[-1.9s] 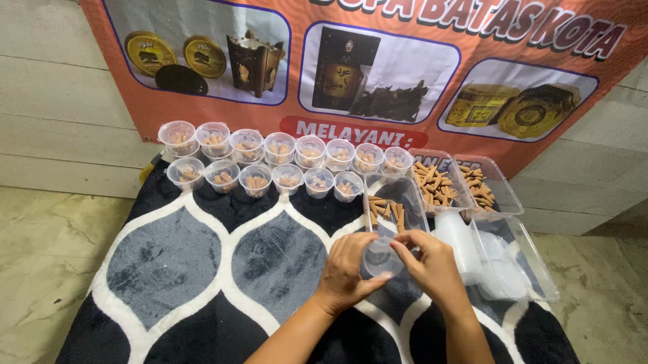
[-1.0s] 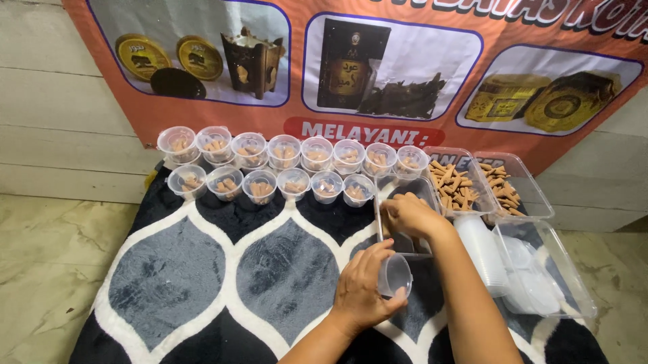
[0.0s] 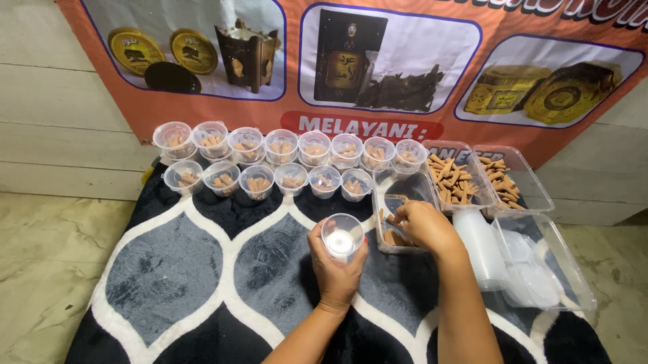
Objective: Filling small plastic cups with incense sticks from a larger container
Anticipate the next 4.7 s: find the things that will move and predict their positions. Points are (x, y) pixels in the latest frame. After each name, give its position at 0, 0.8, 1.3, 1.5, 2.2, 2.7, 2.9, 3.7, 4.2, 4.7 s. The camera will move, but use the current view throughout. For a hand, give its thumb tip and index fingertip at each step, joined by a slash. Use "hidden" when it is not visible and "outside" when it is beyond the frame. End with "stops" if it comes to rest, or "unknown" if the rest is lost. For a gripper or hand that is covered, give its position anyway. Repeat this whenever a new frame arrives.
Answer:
brown incense cone: hidden (394, 206) (377, 218) (370, 223) (345, 241) (346, 240) (347, 240) (348, 239) (347, 237) (343, 235)
brown incense cone: hidden hidden hidden hidden hidden hidden (389, 215) (387, 207) (371, 222) (349, 240)
left hand: (364, 241)/(328, 221) (368, 246)/(335, 221) (370, 252)/(343, 225) (375, 248)/(340, 224) (369, 244)/(333, 221) (370, 245)/(335, 222) (371, 247)/(335, 223) stops
right hand: (410, 227)/(396, 225) (419, 218)/(394, 217) (361, 248)/(356, 251) (366, 243)/(352, 244) (405, 233)/(396, 240) (403, 225)/(393, 235) (402, 223)/(392, 228) (398, 216)/(392, 221) (396, 228)/(388, 239) (366, 244)/(366, 256)

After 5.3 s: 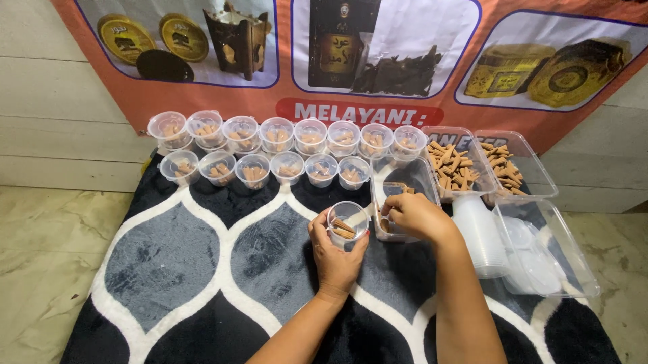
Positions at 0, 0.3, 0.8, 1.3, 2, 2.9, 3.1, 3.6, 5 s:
brown incense cone: hidden hidden (396, 210) (377, 215) (350, 220) (349, 221) (350, 221) hidden (348, 222)
brown incense cone: hidden hidden hidden hidden hidden (390, 205) (365, 208) hidden (350, 218)
right hand: (392, 211)/(384, 219) (391, 214)/(383, 220) (391, 204)/(396, 198) (345, 225)/(346, 221) (400, 213)/(394, 219) (401, 212)/(395, 219) (378, 218)/(373, 224) (355, 229)/(357, 240) (382, 221)/(380, 230)

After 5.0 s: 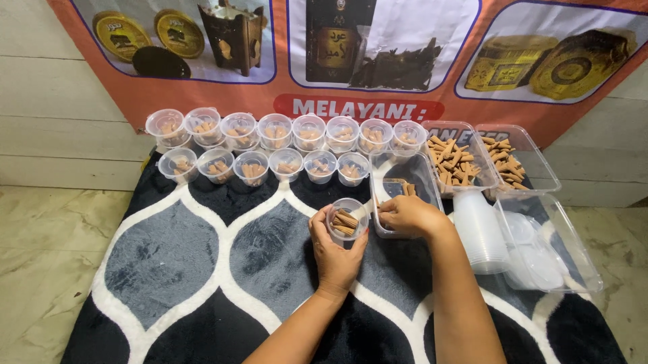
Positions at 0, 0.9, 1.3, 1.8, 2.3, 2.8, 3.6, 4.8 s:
small clear plastic cup: (346, 219) (346, 219) (346, 219) (341, 219) (344, 221) (343, 221) (337, 216) (325, 223)
round clear plastic lid: hidden hidden hidden hidden hidden (557, 239) (338, 212) (325, 219)
brown incense cone: hidden hidden (372, 208) (344, 216) (345, 220) (344, 220) hidden hidden
left hand: (365, 233)/(331, 208) (366, 233)/(330, 208) (366, 233)/(330, 208) (361, 235)/(331, 208) (361, 230)/(327, 208) (359, 230)/(325, 209) (352, 226)/(323, 195) (315, 206)/(314, 203)
right hand: (382, 217)/(380, 227) (388, 221)/(384, 220) (383, 206)/(383, 210) (352, 222)/(350, 215) (542, 261)/(555, 256) (567, 244)/(574, 245) (356, 230)/(338, 223) (359, 232)/(352, 211)

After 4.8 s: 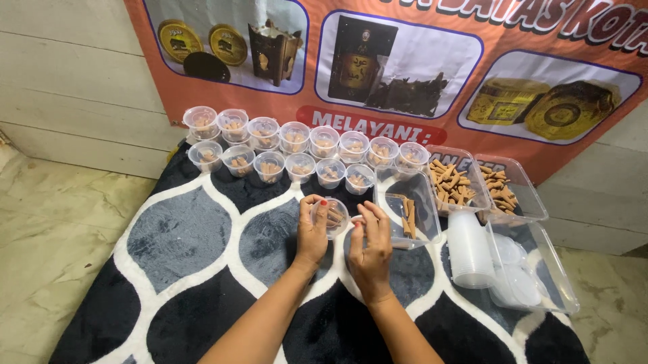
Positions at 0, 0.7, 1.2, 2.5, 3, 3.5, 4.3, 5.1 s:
small clear plastic cup: (331, 219) (339, 224) (344, 227) (340, 220) stops
round clear plastic lid: (331, 215) (339, 220) (344, 223) (340, 216) stops
left hand: (324, 203)/(323, 201) (338, 210)/(335, 207) (345, 214)/(341, 213) (332, 219)/(326, 206) (332, 217)/(329, 206) (333, 215)/(331, 205) (335, 221)/(326, 208) (336, 215)/(331, 203)
right hand: (361, 225)/(357, 207) (347, 224)/(352, 205) (358, 220)/(354, 205) (347, 224)/(355, 216) (349, 224)/(359, 216) (344, 226)/(352, 218) (343, 222)/(353, 213) (347, 223)/(355, 219)

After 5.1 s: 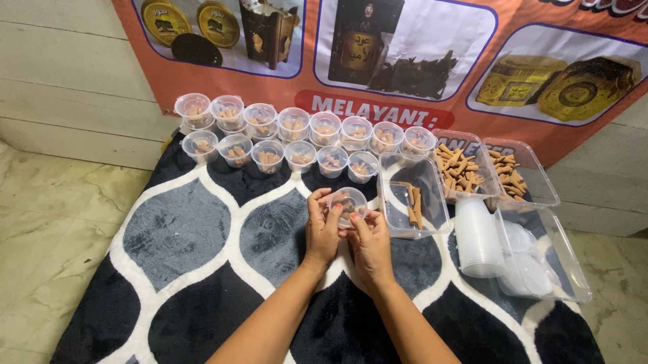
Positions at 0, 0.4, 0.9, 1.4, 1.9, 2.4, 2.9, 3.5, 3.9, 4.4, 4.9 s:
left hand: (338, 206)/(333, 194) (336, 205)/(339, 195) (335, 201)/(341, 193) (338, 201)/(343, 195) (345, 213)/(339, 199) (337, 206)/(331, 195) (330, 202)/(334, 196) (344, 216)/(332, 202) (337, 205)/(338, 194) (347, 220)/(337, 201) (337, 204)/(328, 194)
right hand: (350, 214)/(358, 210) (341, 220)/(361, 198) (364, 212)/(362, 212) (346, 214)/(357, 201) (364, 210)/(363, 212) (344, 218)/(358, 203) (355, 216)/(358, 214) (365, 210)/(364, 209) (339, 221)/(353, 197) (363, 212)/(368, 208) (347, 217)/(360, 196)

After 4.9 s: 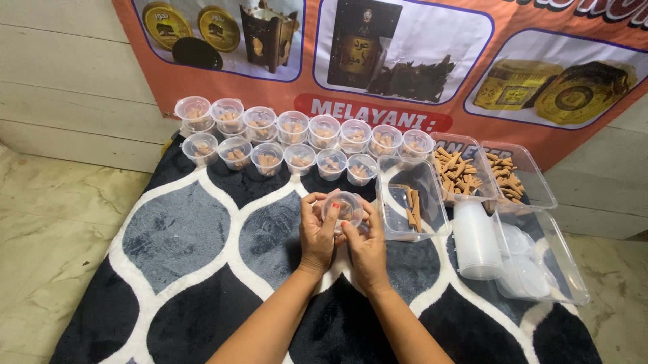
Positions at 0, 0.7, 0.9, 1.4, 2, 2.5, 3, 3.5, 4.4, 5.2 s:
left hand: (337, 207)/(329, 197) (339, 212)/(329, 199) (341, 214)/(336, 203) (335, 215)/(331, 203) (335, 211)/(338, 197) (340, 208)/(343, 195) (334, 212)/(340, 198) (335, 215)/(339, 199) (341, 221)/(331, 204) (339, 222)/(331, 204)
right hand: (347, 220)/(360, 199) (348, 214)/(360, 202) (362, 213)/(366, 209) (360, 218)/(362, 207) (355, 221)/(363, 213) (355, 216)/(363, 211) (352, 218)/(359, 216) (347, 218)/(361, 212) (356, 215)/(364, 212) (364, 212)/(367, 212)

